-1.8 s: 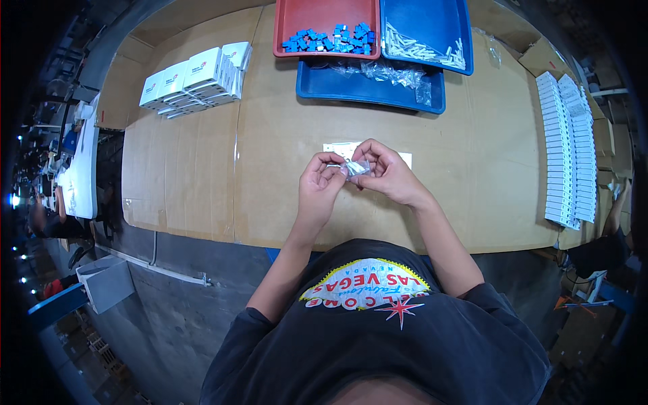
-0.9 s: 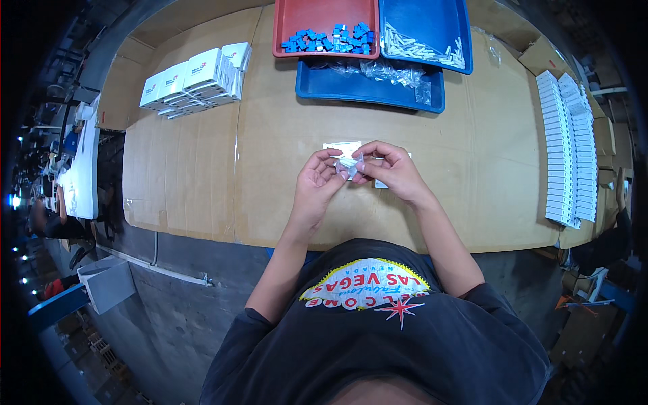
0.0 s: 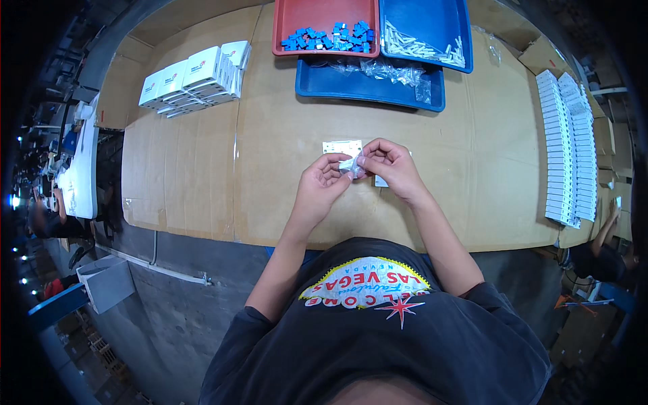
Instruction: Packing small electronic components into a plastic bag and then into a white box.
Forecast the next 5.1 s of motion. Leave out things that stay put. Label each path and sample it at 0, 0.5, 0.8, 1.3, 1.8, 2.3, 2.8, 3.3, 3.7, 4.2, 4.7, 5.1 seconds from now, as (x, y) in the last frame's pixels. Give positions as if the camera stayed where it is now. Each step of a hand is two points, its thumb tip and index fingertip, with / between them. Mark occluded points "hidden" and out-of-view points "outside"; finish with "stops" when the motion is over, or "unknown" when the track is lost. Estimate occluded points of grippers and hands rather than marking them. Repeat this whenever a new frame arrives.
left hand: (351, 179)/(350, 158) (346, 173)/(343, 154) (346, 173)/(344, 156) (345, 168)/(343, 158) (343, 168)/(340, 159) (341, 166)/(338, 153) (345, 171)/(342, 157) (339, 161)/(339, 150) (335, 166)/(332, 160) (336, 170)/(335, 165) (342, 182)/(336, 169) (341, 183)/(338, 170)
right hand: (360, 161)/(360, 155) (360, 166)/(357, 147) (358, 169)/(354, 154) (365, 175)/(363, 164) (360, 166)/(359, 157) stops

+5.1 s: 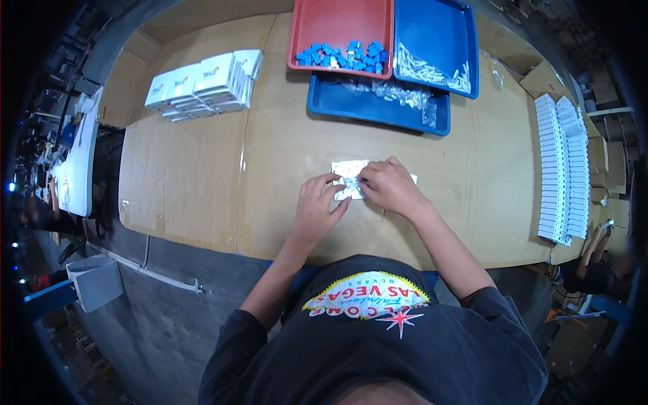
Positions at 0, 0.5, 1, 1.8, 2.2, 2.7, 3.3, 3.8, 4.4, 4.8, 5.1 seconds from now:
small blue connector: hidden hidden (332, 51) (407, 42) (416, 77) (373, 118) (338, 171) stops
left hand: (347, 201)/(344, 188) (351, 206)/(335, 169) (353, 205)/(336, 170) (352, 205)/(336, 172) (351, 204)/(336, 171) (350, 202)/(334, 167) (354, 204)/(326, 162) (352, 205)/(329, 163) (352, 204)/(331, 164) (355, 205)/(326, 171) (364, 204)/(335, 173)
right hand: (366, 183)/(367, 181) (350, 67)/(346, 57) (335, 55)/(334, 47) (420, 60)/(423, 37) (434, 85)/(410, 65) (372, 128)/(369, 115) (346, 177)/(343, 163) (343, 181)/(339, 168) (345, 184)/(341, 171) (403, 188)/(401, 171) (400, 210)/(400, 188)

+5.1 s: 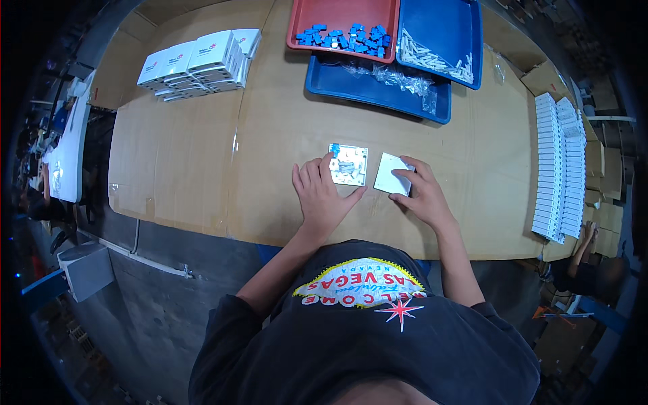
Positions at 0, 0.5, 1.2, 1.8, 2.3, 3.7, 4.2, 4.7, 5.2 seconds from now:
small clear plastic bag of parts: (347, 168) (329, 170) (331, 177) (350, 185) (357, 185) stops
white square box base: (347, 165) (330, 169) (333, 181) (352, 187) (359, 188) stops
white square box lid with logo: (394, 175) (402, 168) (436, 149) (407, 145) (382, 162) (364, 184) (367, 179) stops
small blue connector: (335, 150) (329, 157) (354, 189) (371, 198) (378, 199) (376, 203) stops
left hand: (360, 189)/(331, 156) (335, 182)/(306, 152) (299, 161)/(344, 159) (323, 163)/(367, 168) (330, 165)/(372, 168) (330, 170)/(366, 170) (334, 170)/(368, 171) (334, 170)/(366, 170) (340, 169)/(366, 172)
right hand: (397, 196)/(397, 174) (416, 161)/(416, 155) (459, 149)/(433, 122) (438, 129)/(401, 112) (395, 155)/(366, 141) (358, 183)/(342, 173) (357, 173)/(347, 178) (353, 172)/(350, 187) (353, 171)/(350, 187)

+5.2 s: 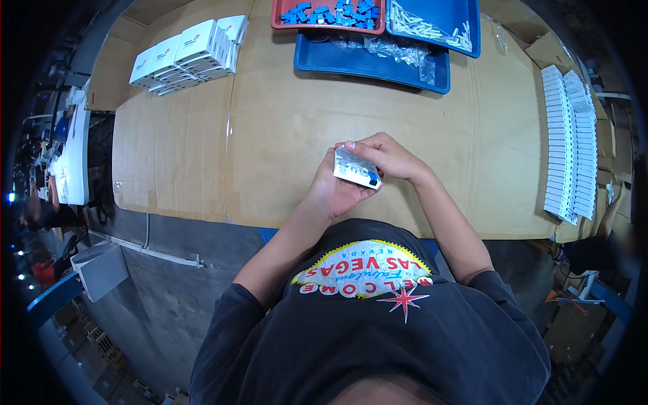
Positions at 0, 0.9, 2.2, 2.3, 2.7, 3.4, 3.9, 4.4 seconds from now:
white square box lid with logo: (360, 154) (362, 156) (362, 158) (367, 149) (368, 143) (366, 153) stops
right hand: (347, 146)/(347, 163) (355, 142)/(342, 148) (358, 148)/(344, 146) (365, 142)/(351, 146) (369, 138)/(353, 139) (364, 143)/(348, 140) stops

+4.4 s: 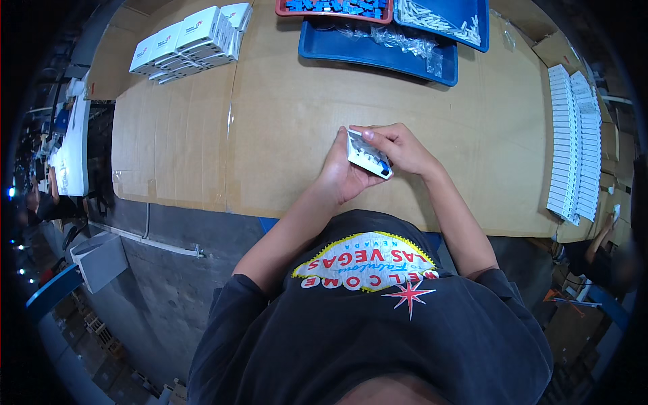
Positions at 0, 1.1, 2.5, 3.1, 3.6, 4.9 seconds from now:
white square box base: (368, 156) (376, 156) (384, 154) (382, 157) (383, 153) (360, 145)
left hand: (341, 128)/(375, 133) (376, 151)/(378, 133) (378, 168)/(376, 134) (375, 169)/(374, 140) (378, 165)/(375, 134) (360, 153)/(356, 135)
right hand: (365, 134)/(352, 134) (394, 142)/(388, 112) (388, 170)/(390, 133) (389, 169)/(390, 140) (392, 165)/(396, 134) (375, 150)/(376, 136)

